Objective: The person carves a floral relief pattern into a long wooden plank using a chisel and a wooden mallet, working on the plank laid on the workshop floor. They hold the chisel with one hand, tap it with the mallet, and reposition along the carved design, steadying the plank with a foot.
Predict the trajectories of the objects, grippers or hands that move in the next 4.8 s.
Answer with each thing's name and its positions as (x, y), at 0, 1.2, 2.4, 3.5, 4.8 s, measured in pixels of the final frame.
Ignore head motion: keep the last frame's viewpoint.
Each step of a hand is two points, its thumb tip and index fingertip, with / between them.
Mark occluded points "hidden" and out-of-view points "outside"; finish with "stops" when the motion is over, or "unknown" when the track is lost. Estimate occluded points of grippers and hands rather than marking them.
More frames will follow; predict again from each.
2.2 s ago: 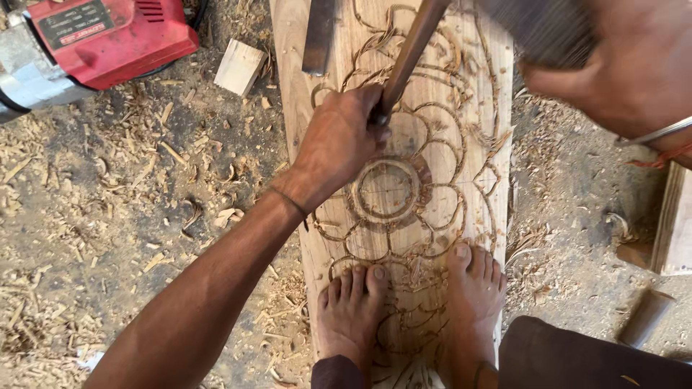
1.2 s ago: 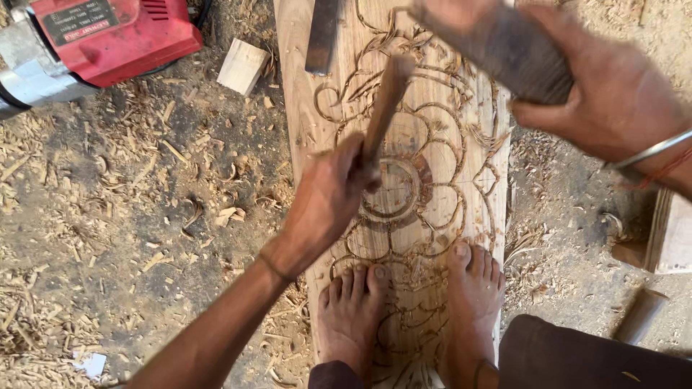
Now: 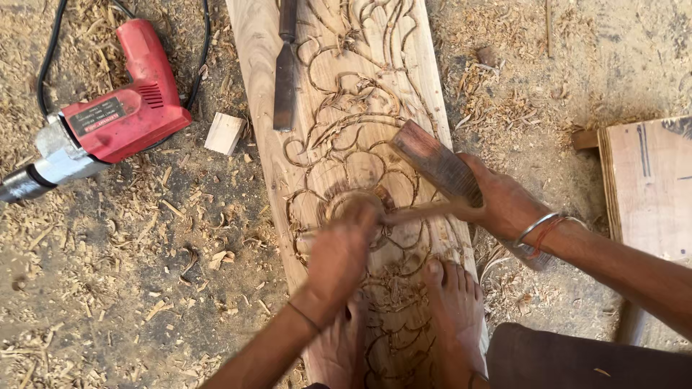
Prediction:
narrow chisel with brown wooden handle: (378, 221) (360, 55) (462, 207) (480, 277) (470, 251)
wooden block mallet: (460, 186) (421, 214) (572, 382) (619, 381) outside
left hand: (348, 231)/(363, 218) (380, 95)/(357, 107) (463, 227)/(458, 232) (458, 284)/(462, 277) (454, 258)/(449, 257)
right hand: (449, 211)/(459, 154) (412, 229)/(426, 199) (537, 385)/(592, 385) (353, 350)/(363, 334) (345, 373)/(355, 343)

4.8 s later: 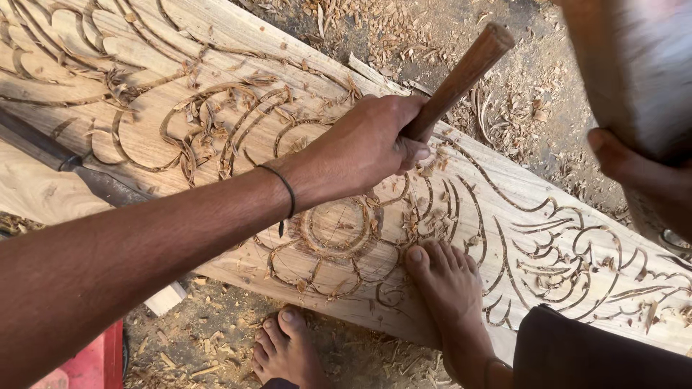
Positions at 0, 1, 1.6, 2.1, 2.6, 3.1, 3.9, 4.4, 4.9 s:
narrow chisel with brown wooden handle: (424, 122) (365, 71) (375, 111) (393, 117) (372, 131) (399, 136) (418, 147) (410, 141) (420, 151)
wooden block mallet: (643, 97) (503, 186) (508, 189) (499, 198) (510, 174) (589, 49) (623, 58) (632, 70) (610, 74)
left hand: (418, 144)/(413, 146) (378, 93)/(374, 94) (386, 149)/(379, 149) (414, 147)/(409, 153) (387, 164)/(382, 159) (415, 165)/(407, 163) (425, 175)/(418, 172) (421, 174)/(411, 171) (427, 185)/(422, 175)
right hand: (434, 288)/(418, 265) (495, 220)/(510, 166) (496, 219)/(516, 162) (490, 233)/(508, 178) (409, 268)/(416, 245) (415, 263)/(420, 253) (420, 272)/(415, 258) (415, 266)/(420, 257) (412, 264)/(417, 258)

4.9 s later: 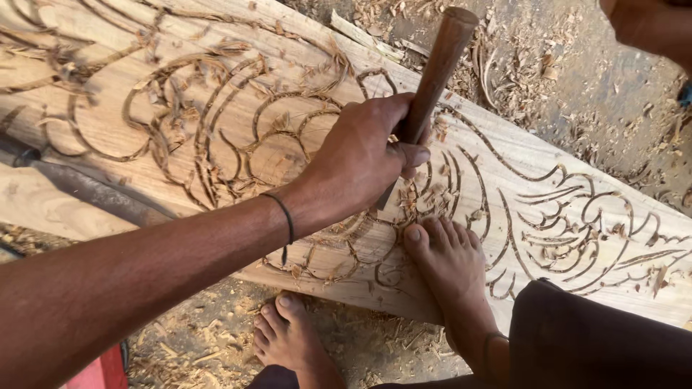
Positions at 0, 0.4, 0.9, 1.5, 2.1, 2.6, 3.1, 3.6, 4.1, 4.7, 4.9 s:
narrow chisel with brown wooden handle: (416, 117) (423, 120) (413, 113) (404, 109) (382, 101) (397, 104) (419, 125) (415, 122) (419, 130) (414, 128) (422, 128)
wooden block mallet: (631, 15) (611, 21) (647, 26) (616, 14) (593, 14) (574, 14) (602, 25) (638, 31) (616, 42) (638, 59) (649, 65)
left hand: (425, 155)/(419, 144) (429, 155)/(419, 147) (424, 148)/(417, 143) (415, 142)/(408, 136) (393, 134)/(390, 125) (406, 144)/(397, 139) (424, 159)/(416, 154) (423, 160)/(415, 153) (423, 166)/(412, 160) (418, 164)/(414, 156) (425, 162)/(418, 158)

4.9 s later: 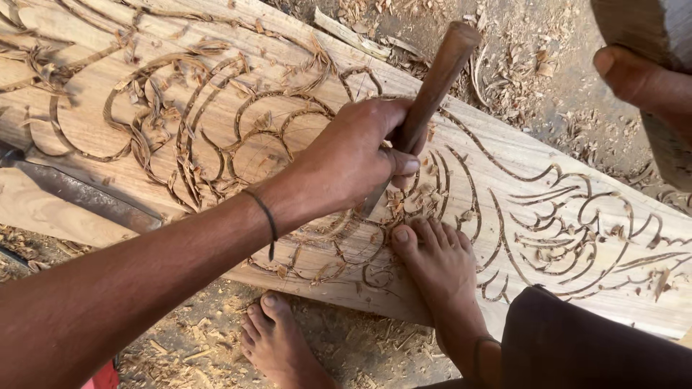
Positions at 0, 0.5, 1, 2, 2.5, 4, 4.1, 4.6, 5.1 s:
narrow chisel with brown wooden handle: (413, 126) (445, 137) (461, 120) (446, 141) (436, 105) (450, 123) (448, 126) (433, 107) (430, 112)
wooden block mallet: (654, 59) (604, 65) (621, 78) (682, 78) (684, 46) (607, 79) (667, 66) (661, 60) (646, 52)
left hand: (416, 160)/(408, 157) (437, 170)/(435, 159) (503, 124)/(476, 150) (484, 140)/(457, 165) (486, 82)/(461, 115) (490, 122)/(468, 145) (493, 121)/(471, 140) (490, 84)/(467, 112) (480, 90)/(461, 117)
right hand: (409, 242)/(422, 228) (586, 110)/(606, 10) (590, 120)/(641, 19) (607, 120)/(671, 60) (617, 76)/(660, 54) (569, 123)/(608, 42) (574, 121)/(617, 37) (602, 96)/(627, 62) (555, 87)/outside

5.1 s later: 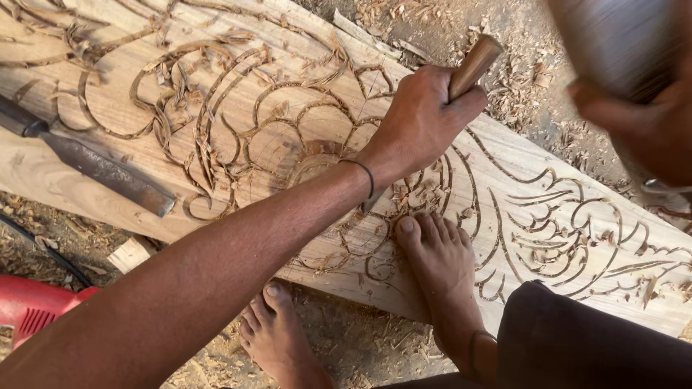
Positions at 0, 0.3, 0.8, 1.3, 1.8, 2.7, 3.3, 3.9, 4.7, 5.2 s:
narrow chisel with brown wooden handle: (435, 117) (433, 122) (452, 119) (466, 141) (464, 125) (477, 149) (476, 147) (468, 168) (454, 180) (447, 128)
wooden block mallet: (633, 67) (624, 70) (624, 63) (603, 97) (652, 145) (654, 117) (611, 114) (598, 146) (581, 156) (642, 97)
left hand: (481, 98)/(463, 123) (477, 102)/(460, 129) (496, 103)/(477, 127) (501, 139)/(479, 157) (514, 120)/(492, 137) (524, 153)/(498, 163) (514, 155)/(489, 167) (507, 175)/(475, 184) (495, 187)/(462, 195) (499, 120)/(468, 140)
right hand: (551, 96)/(588, 8) (574, 113)/(617, 40) (584, 101)/(606, 80) (580, 123)/(606, 97) (592, 144)/(615, 121) (591, 146)/(616, 124) (583, 150)/(617, 109) (582, 187)/(615, 129) (569, 180)/(614, 119) (583, 144)/(615, 112)

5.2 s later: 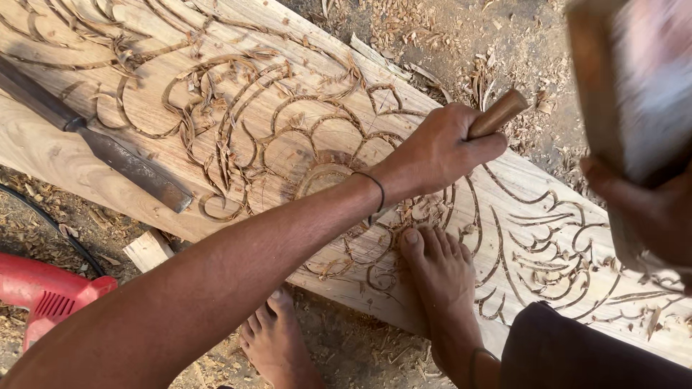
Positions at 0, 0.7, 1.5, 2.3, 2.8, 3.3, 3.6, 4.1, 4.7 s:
narrow chisel with brown wooden handle: (454, 149) (457, 145) (467, 155) (461, 152) (432, 176) (406, 170) (405, 173) (464, 163) (474, 180)
wooden block mallet: (643, 130) (630, 86) (638, 109) (641, 131) (540, 161) (525, 151) (513, 156) (609, 150) (610, 164)
left hand: (504, 144)/(474, 161) (508, 142)/(477, 160) (510, 161)/(477, 172) (506, 153)/(480, 167) (460, 190)/(432, 194) (429, 183)/(420, 181) (434, 183)/(419, 186) (503, 161)/(465, 178) (513, 187)/(481, 196)
right hand: (586, 171)/(617, 142) (579, 141)/(608, 86) (566, 166)/(605, 81) (586, 176)/(608, 141) (548, 211)/(570, 122) (543, 203)/(587, 106) (533, 205)/(563, 119) (563, 187)/(636, 107) (571, 192)/(644, 128)

